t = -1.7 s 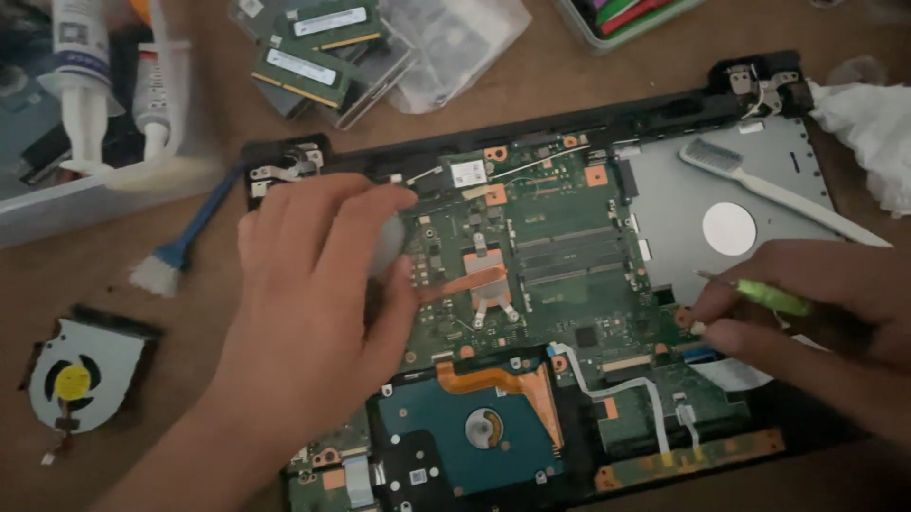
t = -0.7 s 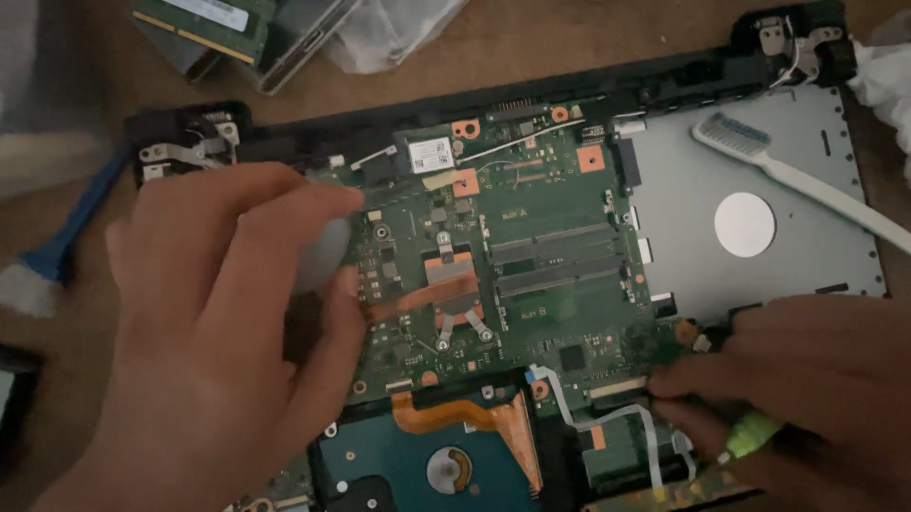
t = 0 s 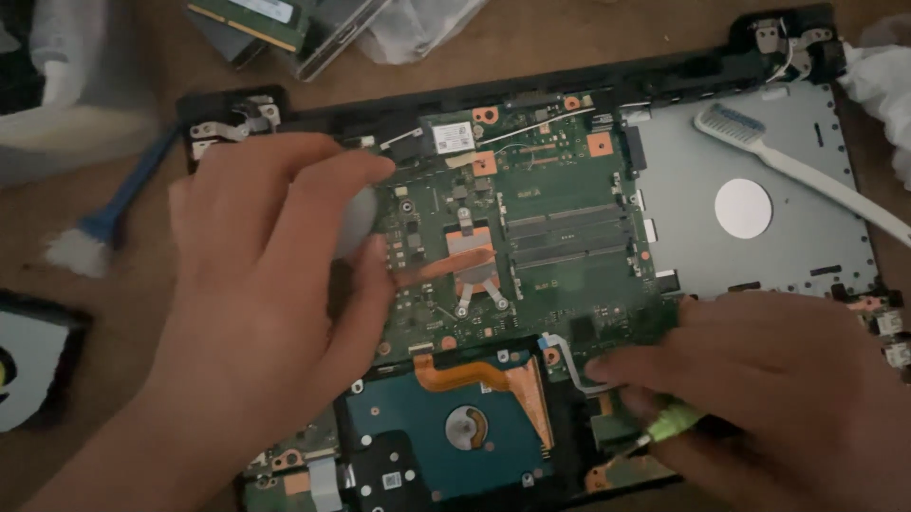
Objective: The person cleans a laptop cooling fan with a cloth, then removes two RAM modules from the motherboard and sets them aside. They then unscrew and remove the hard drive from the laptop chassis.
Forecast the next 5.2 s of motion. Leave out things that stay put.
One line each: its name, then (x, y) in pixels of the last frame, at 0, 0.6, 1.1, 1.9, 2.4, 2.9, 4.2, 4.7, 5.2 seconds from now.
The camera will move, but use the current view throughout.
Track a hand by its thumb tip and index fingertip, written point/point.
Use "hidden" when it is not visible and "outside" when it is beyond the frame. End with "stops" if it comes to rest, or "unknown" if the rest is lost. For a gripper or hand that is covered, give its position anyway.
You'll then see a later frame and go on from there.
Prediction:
green-handled screwdriver: (672, 421) (703, 417) (780, 373) (746, 364) (727, 367) (741, 384) (710, 381) (705, 372) (674, 373)
wide white ribbon cable with blue tip: hidden hidden (719, 364) (698, 352) (663, 372) (630, 390) (634, 384) (629, 376) (625, 393)
narrow white ribbon cable: (589, 390) (589, 390) (589, 390) (589, 390) (589, 390) (589, 390) (589, 390) (623, 385) (598, 378)
right hand: (646, 409)/(600, 373) (696, 432)/(628, 387) (771, 368)/(743, 354) (729, 367)/(737, 367) (704, 387)/(706, 367) (717, 410)/(707, 378) (718, 401)/(650, 334) (683, 391)/(643, 340) (660, 388)/(612, 348)

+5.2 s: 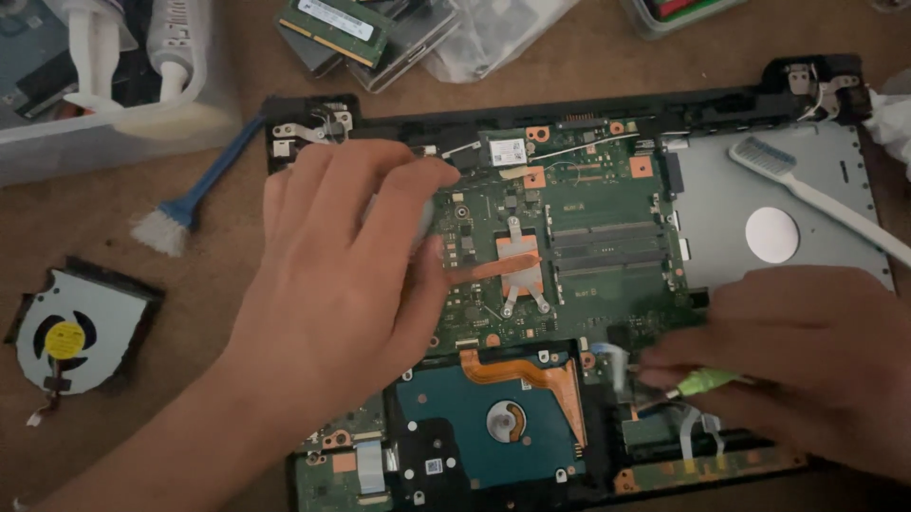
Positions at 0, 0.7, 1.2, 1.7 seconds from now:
green-handled screwdriver: (705, 381) (690, 380) (794, 322) (770, 351)
wide white ribbon cable with blue tip: (655, 398) (652, 409) (755, 377) hidden
narrow white ribbon cable: (631, 383) (636, 397) (663, 388) (663, 388)
left hand: (426, 241)/(442, 184) (431, 240)/(447, 186) (421, 236)/(439, 185) (417, 267)/(443, 213)
right hand: (690, 395)/(645, 355) (663, 398)/(655, 360) (725, 329)/(709, 307) (729, 370)/(727, 316)

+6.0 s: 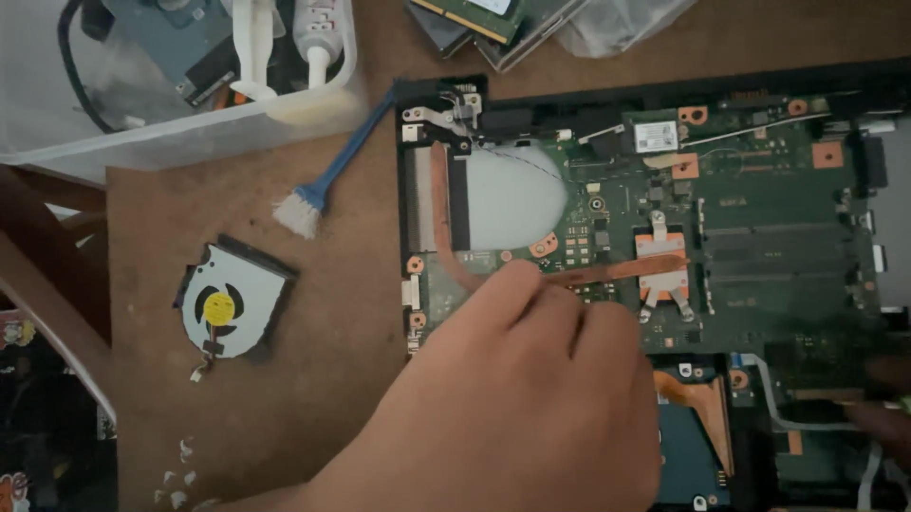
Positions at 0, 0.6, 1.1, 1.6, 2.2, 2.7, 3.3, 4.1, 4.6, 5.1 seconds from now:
green-handled screwdriver: hidden hidden (809, 494) (722, 432) (726, 437) (751, 366) (729, 366) (745, 369) (747, 356) (751, 393)
orange flex cable with drive connector: (686, 394) (686, 394) (686, 394) (686, 394) (686, 394) (686, 394) (666, 398) (679, 393) (673, 385) (685, 393)
left hand: (659, 399)/(597, 399) (582, 353)/(574, 370) (572, 432)/(557, 389) (566, 405)/(542, 360) (548, 394)/(540, 335) (470, 498)/(514, 391) (474, 455)/(487, 388) (529, 397)/(487, 326) (536, 406)/(500, 332) (547, 403)/(504, 333)

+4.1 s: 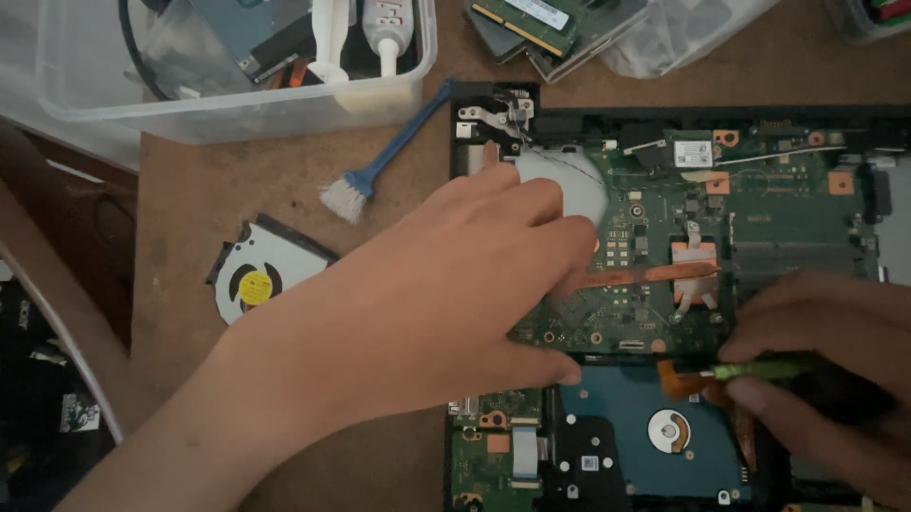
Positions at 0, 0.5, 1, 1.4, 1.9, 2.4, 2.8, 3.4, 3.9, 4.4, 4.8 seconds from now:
green-handled screwdriver: (763, 370) (763, 358) (769, 392) (765, 395) (761, 399) (778, 417) (774, 415) (774, 417) (767, 414) (767, 413) (796, 405)
orange flex cable with drive connector: (706, 388) (700, 383) (718, 392) (715, 390) (722, 391) (729, 395) (730, 396) (717, 393) (712, 388) (712, 392) (717, 397)
left hand: (573, 384)/(537, 314) (582, 392)/(548, 321) (589, 390)/(552, 322) (625, 415)/(594, 330) (654, 422)/(660, 368) (710, 423)/(703, 394) (717, 397)/(721, 365) (687, 354)/(702, 317) (697, 344)/(701, 327) (698, 352)/(710, 320) (641, 432)/(620, 359)
right hand: (738, 388)/(714, 344) (730, 388)/(722, 333) (717, 448)/(706, 345) (719, 422)/(715, 356) (726, 424)/(709, 353) (733, 423)/(717, 373) (730, 428)/(713, 376) (731, 426)/(715, 374) (728, 429)/(712, 376) (726, 427)/(710, 375) (728, 484)/(722, 349)

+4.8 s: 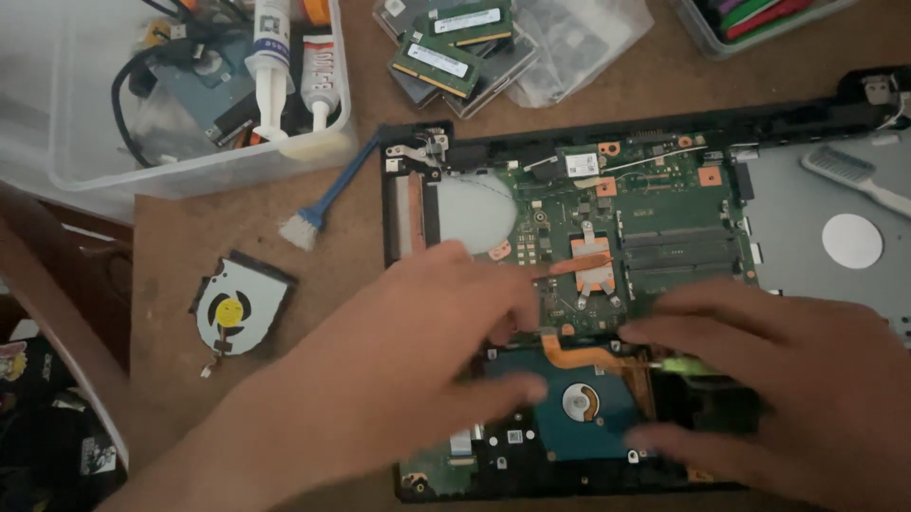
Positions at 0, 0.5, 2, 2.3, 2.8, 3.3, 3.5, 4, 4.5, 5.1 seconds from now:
green-handled screwdriver: (686, 366) (695, 382) (710, 389) (712, 385) (706, 379) (687, 379) (684, 378) (691, 384) (739, 359) outside
teal laptop hard drive: (565, 404) (565, 404) (565, 404) (565, 404) (567, 406) (561, 408) (565, 407) (570, 410) (579, 391) (648, 379)
orange flex cable with drive connector: (616, 363) (616, 363) (616, 363) (616, 363) (620, 366) (614, 368) (618, 370) (624, 378) (639, 354) (729, 323)
left hand: (539, 396)/(527, 338) (514, 438)/(468, 381) (485, 437)/(457, 357) (468, 370)/(453, 377) (488, 421)/(463, 359) (539, 477)/(512, 352) (542, 470)/(512, 353) (561, 455)/(511, 360) (557, 442)/(545, 324) (625, 467)/(613, 271)
right hand: (643, 443)/(621, 324) (657, 482)/(619, 333) (657, 481)/(616, 326) (664, 476)/(632, 326) (659, 476)/(637, 325) (654, 454)/(626, 331) (658, 454)/(633, 330) (666, 449)/(637, 340) (686, 450)/(665, 314) (787, 413)/(827, 259)

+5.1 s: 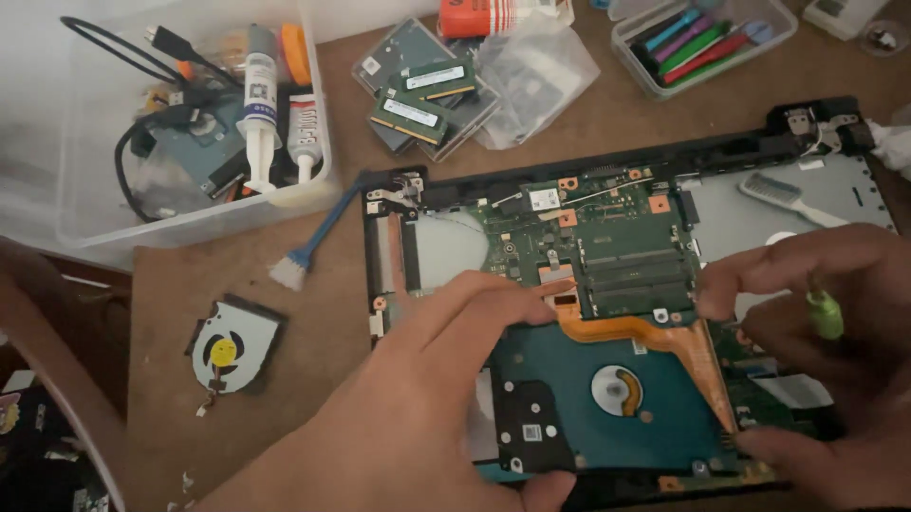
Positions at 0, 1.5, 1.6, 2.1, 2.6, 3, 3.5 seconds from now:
green-handled screwdriver: (824, 313) (778, 300) (782, 300) (839, 277) (839, 260) (862, 242) (900, 264)
teal laptop hard drive: (595, 393) (580, 352) (577, 352) (536, 306) (553, 335) (556, 359) (558, 373)
orange flex cable with drive connector: (665, 338) (657, 319) (659, 322) (701, 283) (823, 269) (902, 284) outside
left hand: (570, 472)/(561, 297) (547, 362)/(531, 343) (541, 361)/(531, 340) (511, 337)/(520, 292) (517, 344)/(512, 290) (520, 345)/(540, 313) (530, 369)/(545, 320)
right hand: (732, 419)/(749, 277) (682, 345)/(699, 332) (687, 346)/(707, 330) (740, 319)/(754, 300) (865, 293)/(737, 247) (902, 290)/(810, 273) outside/(875, 293)

